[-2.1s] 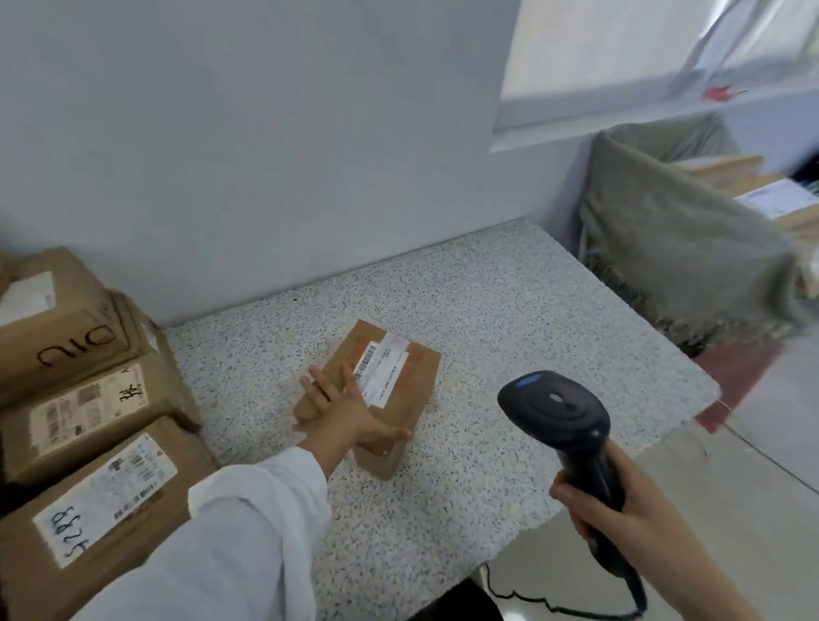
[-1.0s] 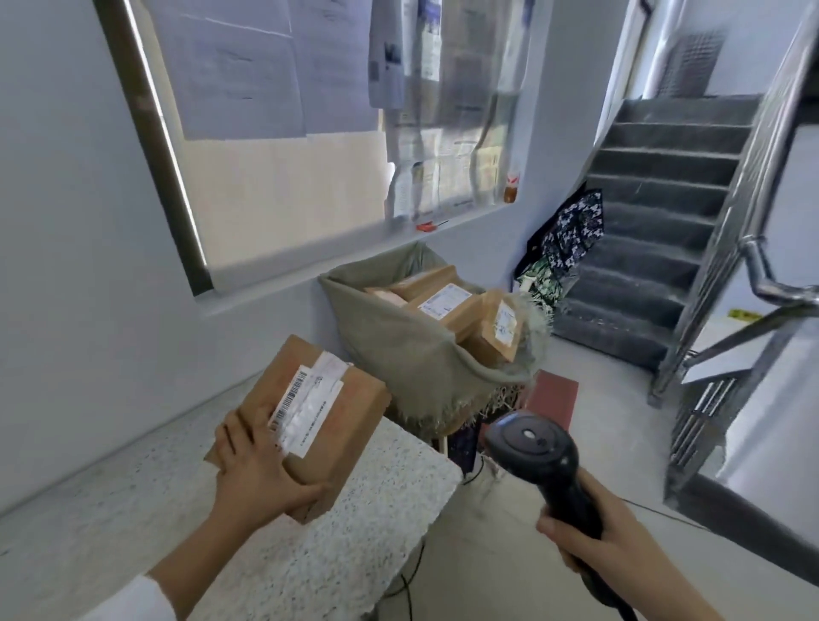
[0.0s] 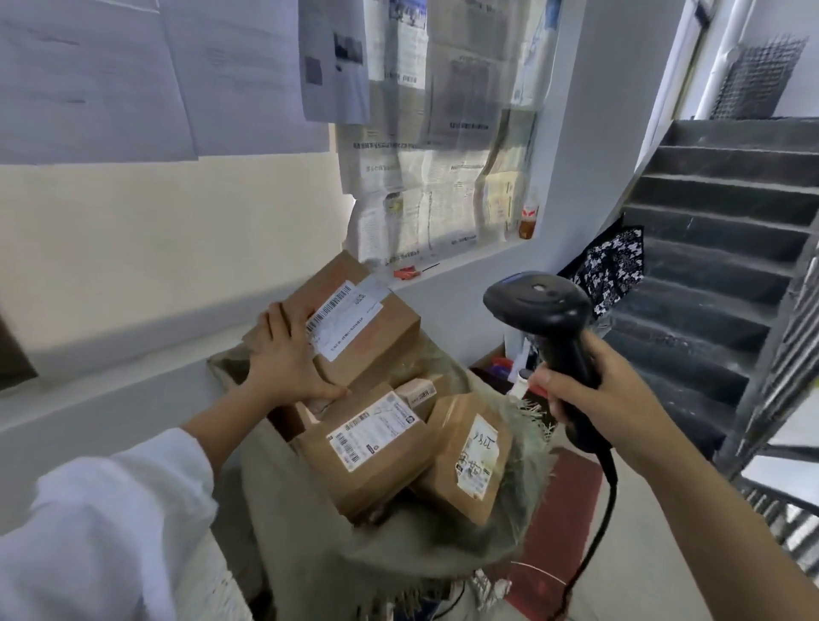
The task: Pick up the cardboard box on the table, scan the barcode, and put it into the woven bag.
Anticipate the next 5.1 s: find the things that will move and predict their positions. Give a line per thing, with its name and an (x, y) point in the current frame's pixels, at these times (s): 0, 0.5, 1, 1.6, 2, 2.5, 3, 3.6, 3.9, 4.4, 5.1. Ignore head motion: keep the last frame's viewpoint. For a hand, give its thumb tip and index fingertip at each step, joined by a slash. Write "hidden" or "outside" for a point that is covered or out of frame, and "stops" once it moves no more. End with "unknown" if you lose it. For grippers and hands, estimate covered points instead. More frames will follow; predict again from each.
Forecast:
black handheld barcode scanner: (555, 335) (537, 303) (506, 297) (533, 335) (488, 382) outside hidden hidden hidden hidden hidden
left hand: (351, 398)/(303, 306) (373, 347)/(345, 313) (366, 340)/(350, 325) (399, 412)/(385, 397) (354, 491)/(328, 470) outside unknown
right hand: (530, 376)/(535, 352) (520, 327)/(526, 322) (497, 320)/(500, 314) (528, 363)/(528, 352) (492, 417)/(486, 403) outside unknown

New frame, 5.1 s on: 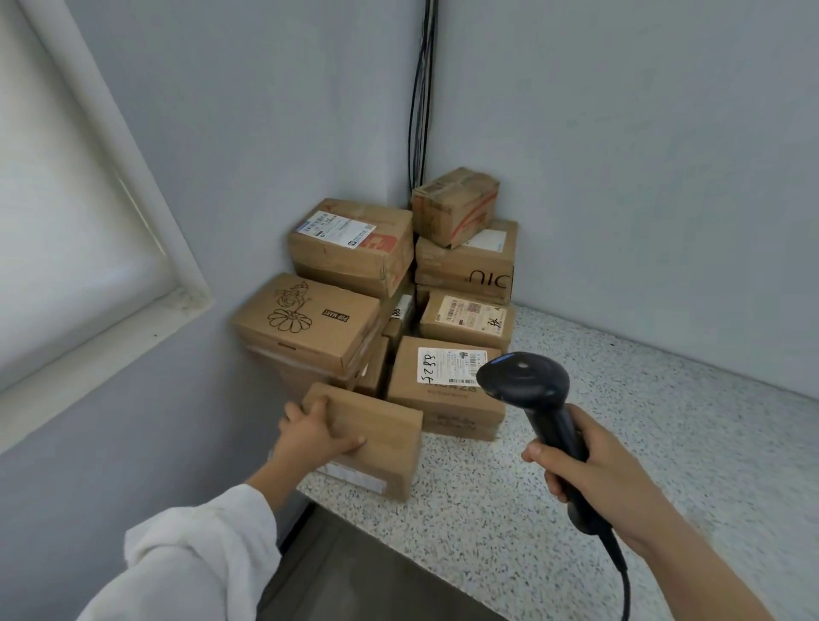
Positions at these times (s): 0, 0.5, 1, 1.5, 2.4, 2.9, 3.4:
black handheld barcode scanner: (541, 410) (694, 475) outside outside outside outside outside
cardboard box with long white label and recycling mark: (358, 439) (513, 480) (668, 531) (665, 517) stops
left hand: (362, 435)/(325, 397) (520, 486)/(484, 436) (699, 564)/(644, 485) (675, 495)/(618, 487) (727, 606)/(644, 481) stops
right hand: (522, 447)/(527, 432) (666, 511)/(671, 495) outside outside outside outside outside

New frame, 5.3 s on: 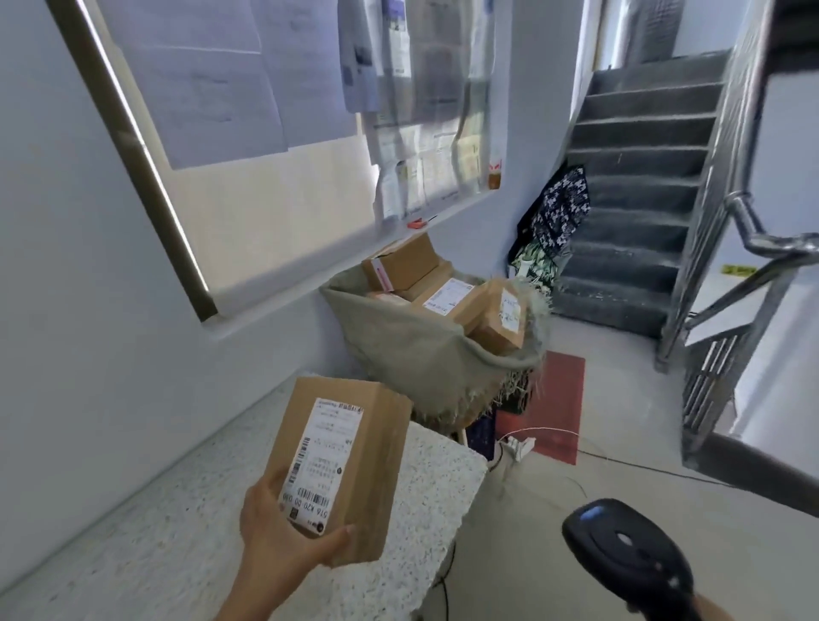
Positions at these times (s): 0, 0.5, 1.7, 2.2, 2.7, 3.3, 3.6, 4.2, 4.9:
black handheld barcode scanner: hidden hidden (520, 228) (506, 223) (500, 221) (476, 246) (490, 297) (436, 566) hidden
cardboard box with long white label and recycling mark: hidden hidden (379, 263) (391, 274) (389, 276) (389, 276) (389, 276) hidden hidden

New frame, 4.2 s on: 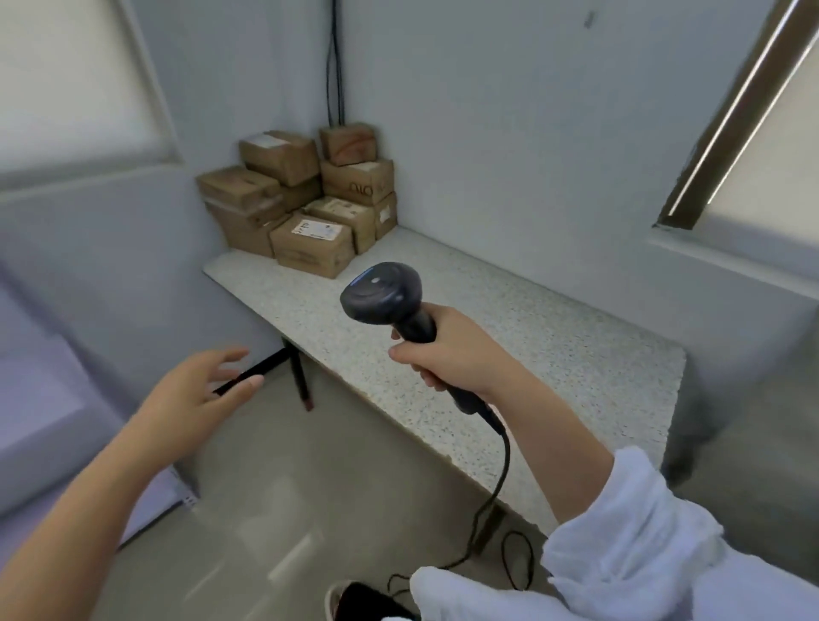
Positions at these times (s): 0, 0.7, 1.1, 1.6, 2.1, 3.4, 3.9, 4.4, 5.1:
black handheld barcode scanner: (401, 314) (251, 202) (234, 179) (257, 167) (259, 161) (292, 183) (312, 195) (321, 206) (314, 211)
cardboard box with flower drawing and 7228 label: (238, 190) (238, 190) (238, 190) (238, 190) (244, 193) (276, 209) (309, 233) (312, 246) (316, 239)
cardboard box with label marked 8825: (312, 243) (312, 243) (312, 243) (312, 243) (312, 243) (314, 222) (342, 214) (339, 203) (318, 182)
left hand: (262, 376)/(254, 346) (166, 241)/(169, 225) (191, 208)/(196, 197) (220, 187)/(212, 179) (234, 185)/(230, 174) (246, 213)/(285, 184) (288, 234)/(312, 208) (303, 228)/(314, 220) (300, 238)/(312, 218)
right hand: (392, 348)/(393, 339) (238, 222)/(242, 220) (219, 194)/(223, 195) (243, 178)/(249, 181) (244, 170)/(250, 171) (277, 192)/(282, 192) (296, 203)/(303, 204) (305, 213)/(311, 215) (298, 218)/(303, 219)

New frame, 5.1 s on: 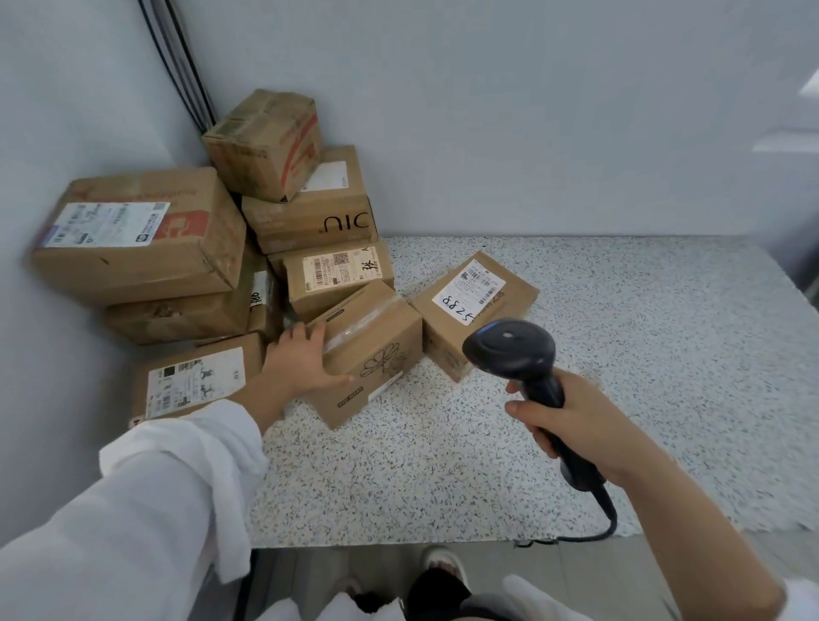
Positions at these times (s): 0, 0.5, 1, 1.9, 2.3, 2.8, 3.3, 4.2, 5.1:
black handheld barcode scanner: (527, 373) (529, 383) (529, 379) (523, 404) (532, 397) (529, 410) (523, 406) (522, 405) (707, 418)
cardboard box with flower drawing and 7228 label: (361, 352) (387, 377) (375, 371) (354, 370) (369, 376) (363, 360) (372, 358) (369, 359) (491, 299)
left hand: (354, 376)/(322, 321) (372, 392)/(333, 350) (366, 388)/(344, 326) (362, 414)/(320, 352) (352, 382)/(320, 345) (379, 400)/(308, 346) (388, 404)/(319, 349) (391, 412)/(317, 347) (484, 398)/(404, 297)
right hand: (502, 406)/(507, 398) (506, 417)/(507, 406) (506, 411)/(505, 399) (507, 442)/(536, 440) (517, 437)/(557, 442) (513, 452)/(554, 466) (508, 446)/(550, 453) (507, 448)/(548, 451) (663, 452)/(710, 465)

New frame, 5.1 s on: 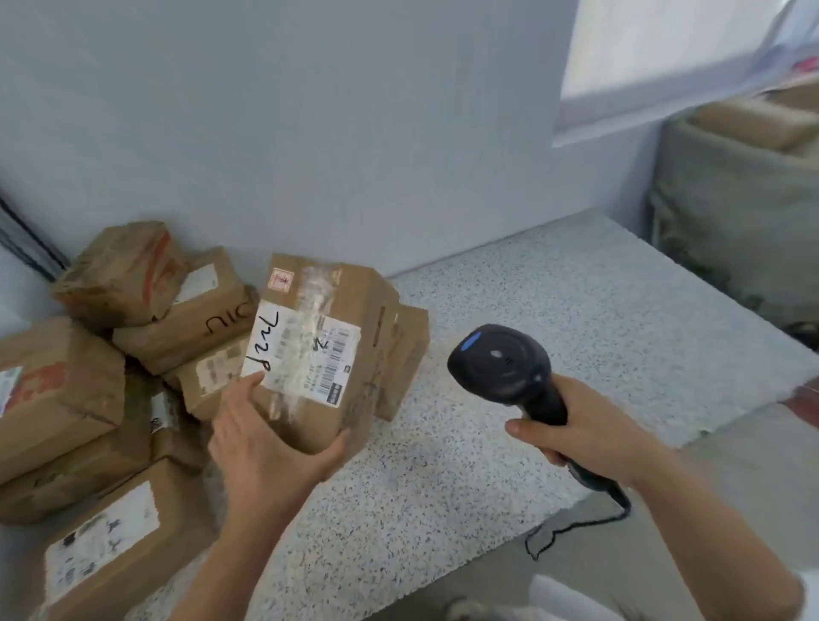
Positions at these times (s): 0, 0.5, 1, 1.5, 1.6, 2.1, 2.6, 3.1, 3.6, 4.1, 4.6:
black handheld barcode scanner: (518, 383) outside outside outside outside outside outside outside outside outside outside
cardboard box with flower drawing and 7228 label: (317, 352) (641, 317) outside outside outside outside outside outside outside stops
left hand: (356, 438)/(260, 375) (629, 407)/(555, 298) outside outside outside outside outside outside outside outside outside
right hand: (501, 424)/(529, 421) outside outside outside outside outside outside outside outside outside outside

